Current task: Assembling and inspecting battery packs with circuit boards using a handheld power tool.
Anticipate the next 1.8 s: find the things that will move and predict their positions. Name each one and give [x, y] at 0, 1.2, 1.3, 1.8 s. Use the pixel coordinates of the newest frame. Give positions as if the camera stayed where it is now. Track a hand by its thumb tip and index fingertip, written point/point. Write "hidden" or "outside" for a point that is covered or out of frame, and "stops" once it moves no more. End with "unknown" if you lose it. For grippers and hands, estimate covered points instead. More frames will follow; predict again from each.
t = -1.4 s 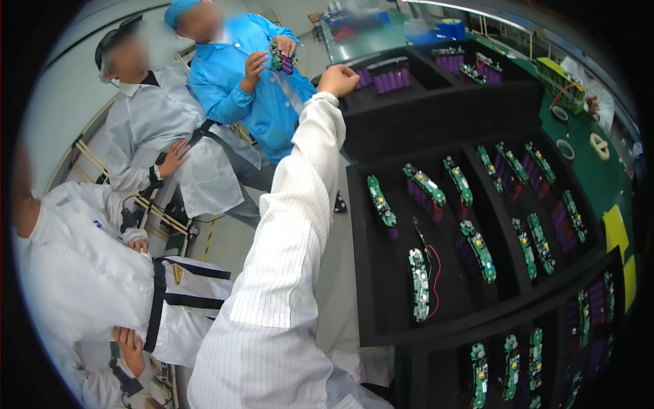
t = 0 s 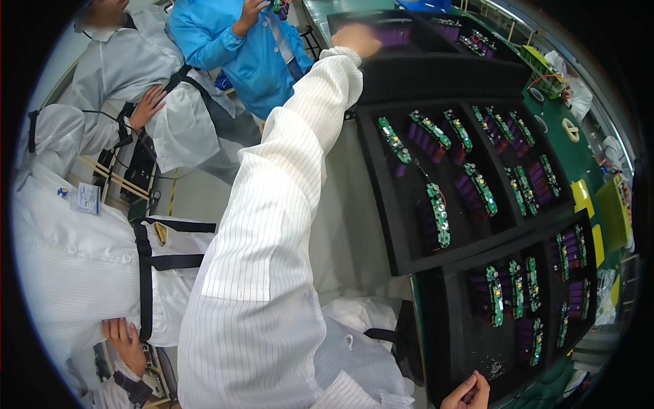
left hand: [376, 43]/[367, 40] [385, 156]/[392, 152] [385, 156]/[392, 152] [417, 204]/[445, 187]
right hand: [475, 375]/[477, 373] [463, 366]/[465, 363] stops

